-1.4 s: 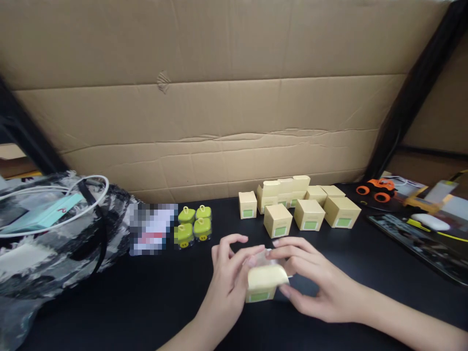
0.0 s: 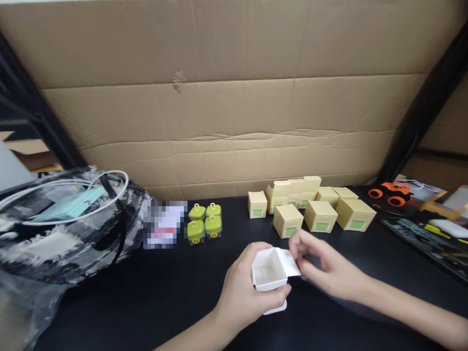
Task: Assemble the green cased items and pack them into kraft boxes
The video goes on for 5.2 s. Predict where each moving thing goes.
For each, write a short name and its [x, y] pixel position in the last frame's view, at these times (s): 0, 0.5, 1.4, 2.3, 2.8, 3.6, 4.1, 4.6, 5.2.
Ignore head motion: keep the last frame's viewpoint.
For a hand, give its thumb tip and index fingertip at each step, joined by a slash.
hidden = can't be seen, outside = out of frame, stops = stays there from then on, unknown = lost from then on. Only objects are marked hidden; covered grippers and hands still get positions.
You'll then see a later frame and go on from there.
left hand: [284, 291]/[274, 255] [283, 287]/[276, 256] [286, 284]/[274, 253] [286, 284]/[275, 252] [287, 284]/[275, 252] [287, 285]/[275, 252] [288, 289]/[275, 252] [294, 302]/[267, 253] [290, 299]/[272, 263]
right hand: [298, 266]/[296, 262] [410, 251]/[412, 238] [441, 261]/[459, 256] [441, 261]/outside unknown

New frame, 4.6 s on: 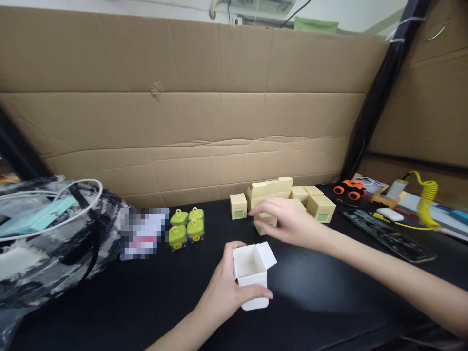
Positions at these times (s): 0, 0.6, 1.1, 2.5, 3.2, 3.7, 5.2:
small kraft box with green label: [252, 271] [252, 271] [251, 270] [257, 273] [255, 271] [254, 273] [241, 218]
green cased item with loop: [195, 229] [203, 233] [222, 225] [251, 263] hidden hidden hidden
left hand: [268, 291]/[246, 250] [265, 288]/[250, 258] [265, 285]/[243, 254] [227, 253]/[234, 261] [245, 258]/[255, 250] [247, 255]/[255, 258] [231, 246]/[235, 247]
right hand: [259, 223]/[252, 219] [208, 246]/[204, 227] [222, 239]/[220, 217] [271, 259]/[273, 252] [273, 263]/[256, 248] [261, 256]/[253, 255] [260, 196]/[254, 185]

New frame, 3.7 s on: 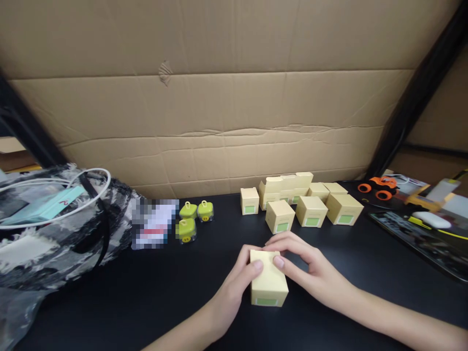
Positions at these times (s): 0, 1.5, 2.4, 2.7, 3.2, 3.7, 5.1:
small kraft box with green label: [268, 279] [253, 215] stops
small kraft box with green label: [272, 190] [269, 190] [266, 269] [269, 270] [266, 271] [253, 268] [260, 280]
green cased item with loop: [205, 211] [205, 211] [205, 211] [205, 211] [205, 211] [205, 211] [261, 260]
left hand: [259, 257]/[269, 261] [241, 245]/[246, 246] [252, 249]/[246, 269] [249, 244]/[247, 268] [249, 256]/[259, 235] [271, 279]/[260, 242] [269, 290]/[254, 245]
right hand: [276, 260]/[266, 258] [273, 192]/[267, 180] [287, 289]/[284, 281] [299, 313]/[284, 276] [274, 310]/[285, 274] [295, 296]/[286, 278] [262, 280]/[252, 253]

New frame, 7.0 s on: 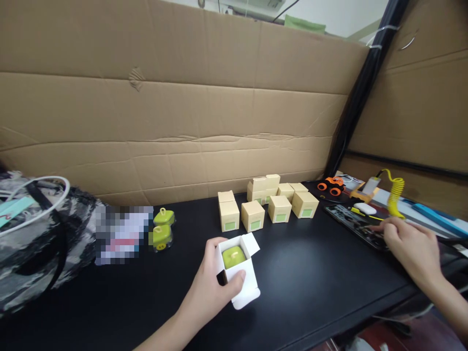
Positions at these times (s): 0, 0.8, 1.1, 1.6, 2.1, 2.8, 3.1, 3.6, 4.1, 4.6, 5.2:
small kraft box with green label: [237, 266] [237, 266] [238, 265] [239, 265] [240, 263] [240, 266] [240, 260] [240, 261] [240, 261] [225, 232] [203, 204]
left hand: [238, 270]/[229, 247] [239, 268]/[229, 246] [239, 270]/[230, 242] [216, 252]/[205, 250] [220, 249]/[220, 242] [232, 253]/[229, 249] [225, 249]/[231, 248] [227, 252]/[229, 241] [228, 258]/[232, 248] [210, 242]/[209, 238] [211, 240]/[209, 238]
right hand: [387, 226]/[377, 231] [392, 225]/[381, 227] [392, 225]/[381, 228] [390, 226]/[381, 228] [392, 225]/[378, 226] [253, 291]/[240, 259] [251, 253]/[239, 236] [243, 242]/[234, 238] [239, 276]/[232, 246] [223, 238]/[215, 208] [219, 190]/[217, 180]

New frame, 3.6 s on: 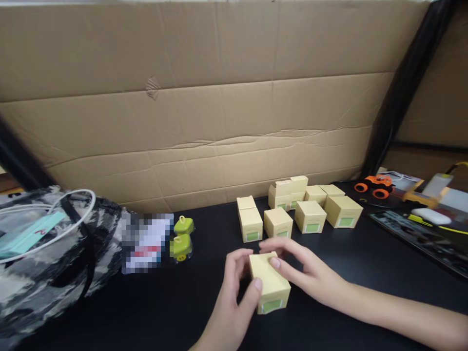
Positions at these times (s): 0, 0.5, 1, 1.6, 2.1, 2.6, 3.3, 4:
small kraft box with green label: [269, 283] [268, 282] [251, 249] [223, 213] stops
small kraft box with green label: [282, 194] [282, 194] [282, 194] [282, 194] [286, 194] [267, 299] [260, 287] [262, 297]
left hand: [254, 271]/[255, 257] [255, 277]/[258, 265] [233, 257]/[231, 250] [233, 254]/[231, 251] [244, 263]/[237, 251] [243, 264]/[253, 275] [279, 312]/[258, 250] [282, 321]/[259, 266]
right hand: [272, 260]/[260, 253] [270, 304]/[258, 262] [249, 257]/[237, 220] [239, 195]/[236, 184] [290, 190]/[287, 184] [286, 308]/[279, 310] [282, 312]/[282, 292] [186, 264]/[179, 243]

